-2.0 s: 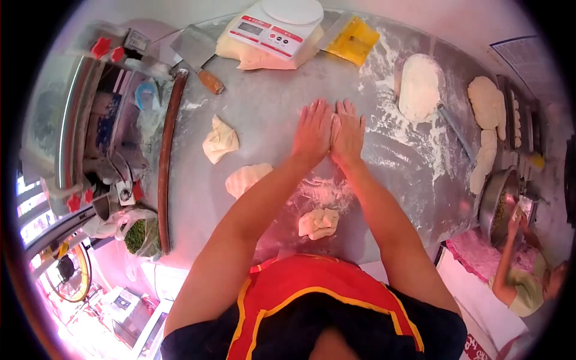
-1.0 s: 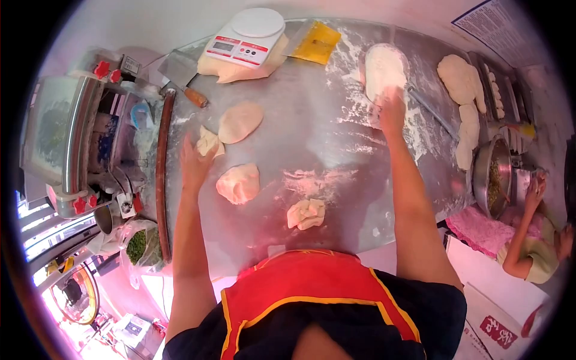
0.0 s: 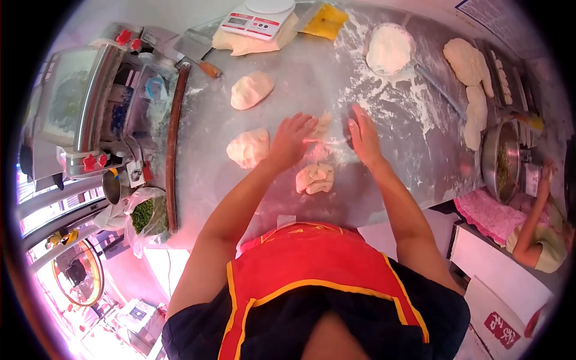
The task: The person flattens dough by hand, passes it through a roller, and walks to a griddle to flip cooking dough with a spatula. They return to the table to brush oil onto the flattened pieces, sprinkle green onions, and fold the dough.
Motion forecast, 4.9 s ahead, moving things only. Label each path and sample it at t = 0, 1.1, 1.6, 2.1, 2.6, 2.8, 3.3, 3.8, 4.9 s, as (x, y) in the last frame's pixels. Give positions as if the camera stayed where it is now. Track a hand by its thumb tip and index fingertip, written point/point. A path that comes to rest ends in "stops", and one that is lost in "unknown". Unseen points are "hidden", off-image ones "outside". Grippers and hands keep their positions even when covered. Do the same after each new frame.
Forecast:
pale dough piece: (315, 129) (299, 126) (298, 86) stops
pale dough piece: (315, 178) (315, 178) (315, 178) (316, 156) (320, 138) (323, 125) (316, 143) (311, 135) (309, 142)
left hand: (308, 137)/(315, 121) (285, 124)/(277, 108) (296, 184)/(292, 164) (309, 165)/(308, 149) (320, 142)/(320, 128) (324, 124)/(321, 116) (310, 151)/(309, 144) (314, 141)/(311, 121) (293, 152)/(277, 148)
right hand: (352, 123)/(355, 106) (308, 124)/(315, 108) (328, 174)/(331, 153) (329, 163)/(329, 151) (324, 135)/(328, 123) (325, 119)/(328, 113) (329, 147)/(329, 135) (310, 136)/(315, 117) (324, 143)/(330, 127)

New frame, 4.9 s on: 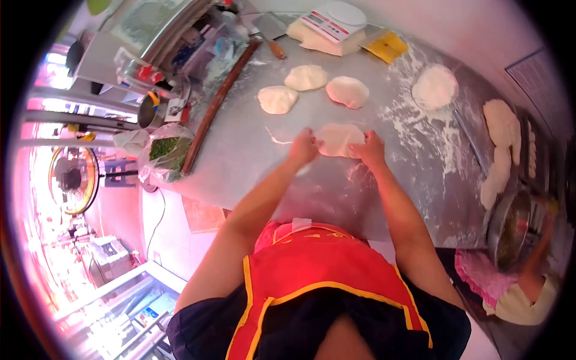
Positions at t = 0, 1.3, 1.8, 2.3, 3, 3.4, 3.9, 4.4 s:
pale dough piece: (340, 140) (140, 23) (142, 26) (146, 25) (147, 25) (147, 25) (187, 49) (184, 50)
left hand: (323, 144)/(311, 136) (144, 29)/(148, 21) (142, 30)/(148, 26) (152, 31)/(154, 29) (164, 27)/(165, 25) (153, 29)/(154, 30) (147, 30)/(149, 31) (144, 32)/(147, 33)
right hand: (353, 146)/(363, 135) (162, 118)/(163, 109) (160, 116)/(165, 108) (183, 69)/(186, 72) (215, 32)/(214, 37) (199, 40)/(204, 38) (212, 38)/(211, 38) (213, 43)/(214, 44)

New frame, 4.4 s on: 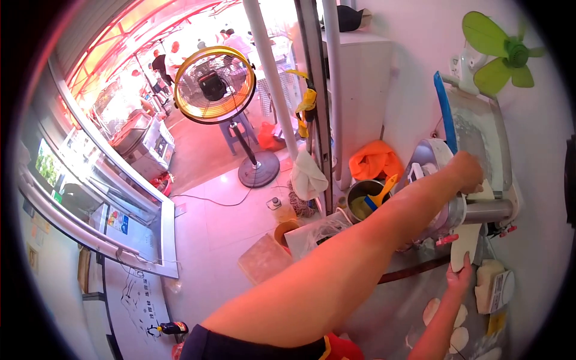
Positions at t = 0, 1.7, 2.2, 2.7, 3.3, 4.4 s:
pale dough piece: (465, 244) (449, 283) outside (381, 341) stops
pale dough piece: (433, 312) (433, 312) (433, 312) (432, 310) (479, 283) (481, 181)
left hand: (479, 192)/(474, 187) (466, 241)/(476, 251) (394, 351)/(393, 350) (381, 323)/(386, 313) (484, 278)/(490, 275) (475, 190)/(479, 189)
right hand: (470, 253)/(466, 248) (452, 337)/(457, 325) outside (439, 314)/(441, 317) (489, 296)/(494, 286) (477, 230)/(472, 232)

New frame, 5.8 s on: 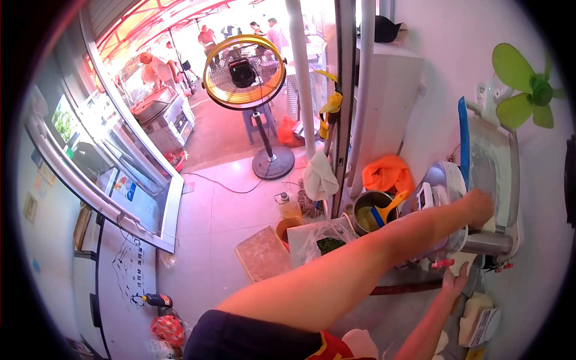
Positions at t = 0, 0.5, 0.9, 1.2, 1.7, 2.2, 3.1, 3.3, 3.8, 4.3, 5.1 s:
pale dough piece: (441, 341) (441, 341) (441, 341) (441, 341) (441, 341) (441, 341) (439, 343) (435, 342) (488, 299) (488, 206) (488, 214)
pale dough piece: (463, 264) (461, 269) (459, 274) (460, 280) (461, 286) (451, 294) (394, 343) (395, 337) stops
left hand: (478, 223)/(480, 219) (478, 228)/(481, 223) (481, 229)/(485, 223) (499, 231)/(503, 222) (457, 274)/(464, 278) (461, 250)/(476, 256) (397, 323)/(397, 318) (392, 325)/(395, 320) (482, 291)/(485, 280) (480, 210)/(484, 202) (478, 225)/(483, 217)
right hand: (467, 263)/(466, 255) (463, 277)/(462, 271) (459, 289)/(460, 283) (464, 300)/(462, 293) (467, 318)/(466, 310) (449, 336)/(450, 328) (439, 349)/(448, 348) (435, 344)/(445, 342) (494, 310)/(498, 303) (476, 291)/(484, 283) (475, 253)/(471, 249)

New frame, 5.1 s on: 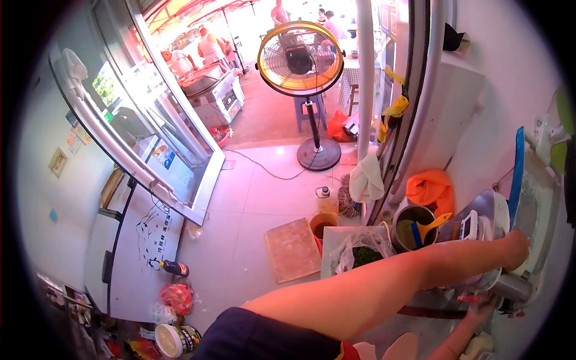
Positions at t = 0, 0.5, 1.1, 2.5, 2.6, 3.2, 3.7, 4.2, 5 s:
pale dough piece: (521, 257) (521, 262) (486, 300) (478, 312) (479, 317) (469, 321) (451, 342) (428, 355) (428, 355)
left hand: (510, 266)/(516, 259) (510, 268)/(515, 261) (512, 268)/(516, 262) (521, 267)/(525, 261) (531, 284)/(533, 273) (482, 305)/(489, 310) (476, 316)/(480, 326) (442, 333)/(444, 334) outside
right hand: (497, 293)/(495, 288) (485, 293)/(495, 285) (483, 299)/(489, 291) (472, 335)/(474, 327) (472, 339)/(476, 331) (461, 359)/(464, 351) outside outside unknown

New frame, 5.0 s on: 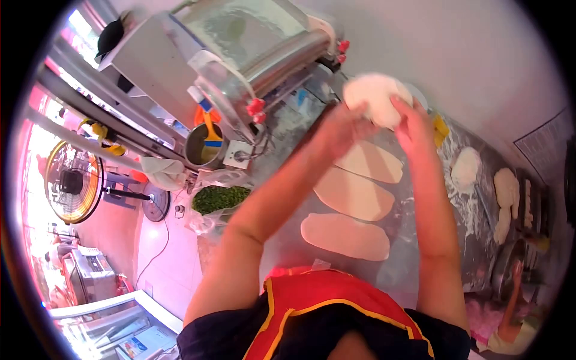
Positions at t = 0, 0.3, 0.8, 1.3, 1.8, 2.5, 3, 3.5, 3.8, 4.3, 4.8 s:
pale dough piece: (377, 99) (247, 18) (252, 43) (249, 46) (249, 47) (291, 95) (294, 94) (299, 100) (303, 105) (313, 106) (325, 128)
left hand: (363, 104)/(372, 98) (241, 17)/(237, 16) (250, 49)/(252, 41) (257, 62)/(254, 58) (252, 62)/(250, 58) (258, 58)/(253, 59) (259, 54)/(255, 58) (257, 54)/(257, 55) (257, 47)/(254, 43) (308, 145)/(312, 146) (271, 97)/(294, 84)
right hand: (396, 98)/(395, 91) (340, 81)/(342, 76) (318, 101)/(319, 96) (312, 71)/(298, 75) (303, 77)/(296, 75) (304, 89)/(302, 83) (315, 94)/(310, 92) (328, 106)/(324, 104) (338, 110)/(332, 109) (338, 125)/(337, 115) (360, 155)/(354, 140)

